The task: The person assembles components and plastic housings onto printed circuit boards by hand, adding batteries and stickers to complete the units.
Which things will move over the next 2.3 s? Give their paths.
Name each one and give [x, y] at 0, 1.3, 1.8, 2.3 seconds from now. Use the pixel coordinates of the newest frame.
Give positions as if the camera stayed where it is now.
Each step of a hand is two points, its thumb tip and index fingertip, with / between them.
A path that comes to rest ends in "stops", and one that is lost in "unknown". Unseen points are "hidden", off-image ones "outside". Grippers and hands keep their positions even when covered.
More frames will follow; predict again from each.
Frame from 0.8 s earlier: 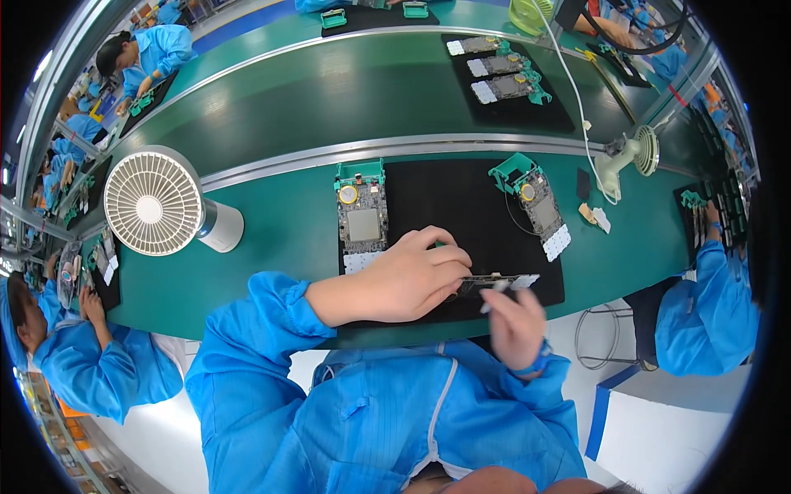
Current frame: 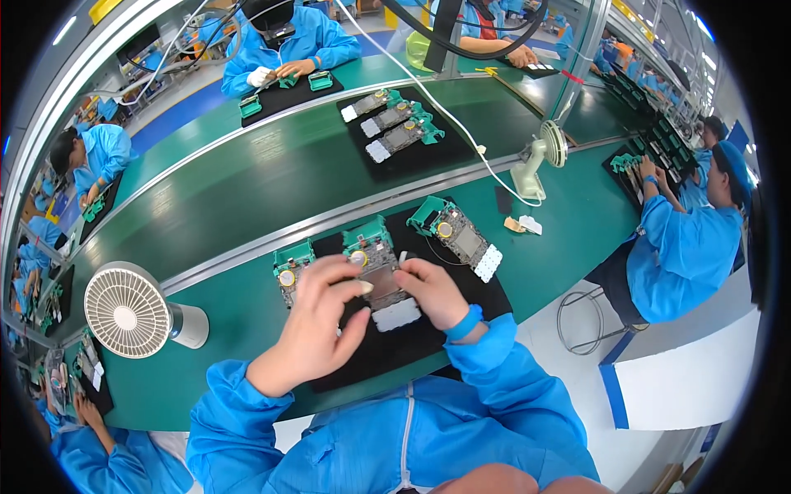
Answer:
circuit board with green housing: [381, 274] [364, 287] stops
circuit board with green housing and loose wire: [461, 238] [461, 238] [461, 238] [440, 272]
small flat black tool: [403, 258] [508, 251] [495, 267] [474, 295]
left hand: [359, 315]/[365, 288] [432, 396]/[431, 361] [438, 317]/[427, 295] [437, 307]/[430, 297]
right hand: [396, 278]/[393, 279] [483, 264]/[503, 271] [495, 277]/[496, 250] [468, 298]/[468, 278]

